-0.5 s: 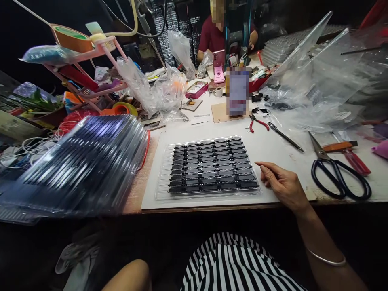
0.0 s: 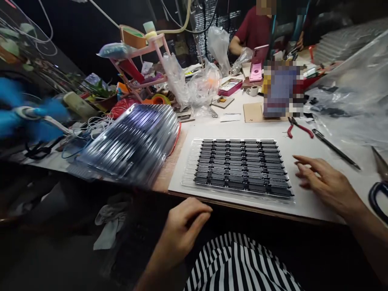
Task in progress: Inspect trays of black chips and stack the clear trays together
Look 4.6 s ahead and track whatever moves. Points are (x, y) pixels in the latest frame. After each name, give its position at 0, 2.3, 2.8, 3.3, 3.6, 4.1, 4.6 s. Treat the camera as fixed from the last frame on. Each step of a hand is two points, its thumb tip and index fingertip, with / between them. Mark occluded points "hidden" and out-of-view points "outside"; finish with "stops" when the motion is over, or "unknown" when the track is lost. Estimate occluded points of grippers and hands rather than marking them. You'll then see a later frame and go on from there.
clear tray of black chips: (238, 167) (235, 175) (236, 177) (239, 175) (246, 173) (244, 172) (239, 169)
right hand: (298, 164)/(291, 156) (340, 204)/(311, 192) (343, 218)/(313, 205) (323, 216)/(304, 214) (336, 180)/(319, 169) (309, 185)/(301, 171) (278, 201)/(284, 173)

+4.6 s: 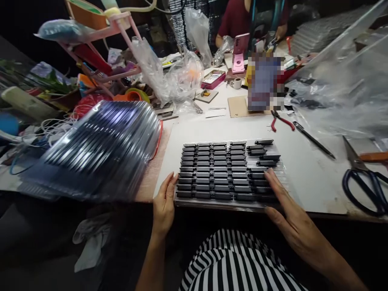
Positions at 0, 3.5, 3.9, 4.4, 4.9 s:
clear tray of black chips: (227, 171) (222, 165) stops
empty clear plastic tray: hidden (175, 122) (237, 172) (232, 177) (227, 171)
left hand: (173, 184)/(175, 173) (112, 163)/(107, 146) (177, 179)/(173, 160) (174, 182)/(168, 163) (165, 173)/(161, 155)
right hand: (267, 202)/(271, 172) (322, 172)/(300, 154) (336, 169)/(301, 159) (318, 165)/(296, 155) (325, 151)/(298, 145)

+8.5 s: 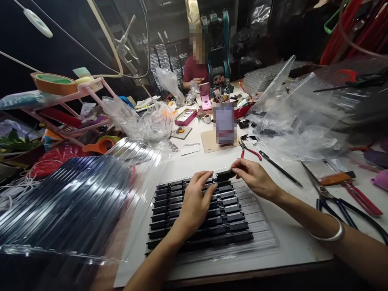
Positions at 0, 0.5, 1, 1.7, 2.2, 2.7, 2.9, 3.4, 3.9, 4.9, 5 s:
black chip: (225, 175) (222, 191) (220, 192) (219, 194) (221, 193) (220, 194) (220, 194) (220, 194) (222, 193) (211, 144) (210, 144)
left hand: (214, 184)/(215, 173) (221, 194)/(222, 189) (218, 198)/(221, 191) stops
right hand: (232, 169)/(231, 173) (226, 185)/(228, 190) (229, 192)/(228, 193) (230, 196)/(227, 194) (228, 196)/(228, 195) unknown

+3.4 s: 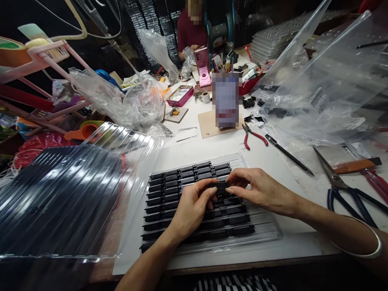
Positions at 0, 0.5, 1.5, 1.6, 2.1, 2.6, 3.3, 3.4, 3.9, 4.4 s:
black chip: (219, 188) (221, 186) (210, 127) (208, 127) (212, 125) stops
black chip: hidden hidden hidden hidden hidden hidden (234, 146) (218, 179) (218, 188) (221, 188)
left hand: (217, 187)/(221, 181) (217, 188)/(221, 181) (216, 190)/(220, 183) (215, 190)/(219, 182) (221, 195)/(227, 191) (214, 191)/(222, 189) (215, 189)/(217, 180) (219, 193)/(218, 181) (212, 191)/(217, 186) (217, 194)/(219, 184)
right hand: (227, 188)/(226, 188) (227, 188)/(226, 186) (207, 132)/(209, 128) (205, 131)/(208, 126) (264, 112)/(266, 107) (240, 103)/(244, 97) (234, 145)/(236, 132) (225, 176)/(226, 164) (224, 192)/(224, 184) (226, 192)/(222, 184)

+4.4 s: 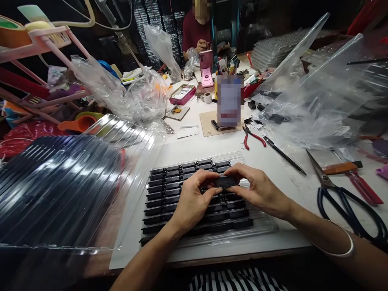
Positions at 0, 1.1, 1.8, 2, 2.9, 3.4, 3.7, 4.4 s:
black chip: (226, 182) (235, 160) (230, 157) (229, 157) (220, 161) hidden hidden hidden
left hand: (221, 188)/(222, 178) (217, 183)/(220, 171) (229, 203)/(235, 198) (236, 219)/(243, 210) (206, 247)/(221, 241) (136, 260)/(136, 241) (138, 245)/(130, 225) (140, 235)/(138, 218)
right hand: (229, 186)/(225, 179) (239, 165)/(235, 161) (234, 154)/(234, 150) (239, 154)/(233, 153) (253, 155)/(245, 149) (263, 197)/(258, 185) (261, 197)/(257, 184) (262, 200)/(255, 188)

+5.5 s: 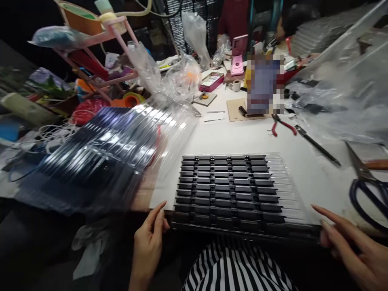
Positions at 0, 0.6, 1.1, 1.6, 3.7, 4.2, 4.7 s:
clear tray of black chips: (235, 192) (235, 194) (229, 189) (230, 188) (224, 197) stops
empty clear plastic tray: (150, 144) (150, 144) (150, 144) (150, 144) (203, 150) (213, 103) (231, 163)
left hand: (166, 212)/(166, 202) (165, 208)/(171, 200) (171, 208)/(177, 200) (173, 209)/(173, 198) (156, 171)/(153, 168) (115, 171)/(119, 172) (142, 177)/(141, 176)

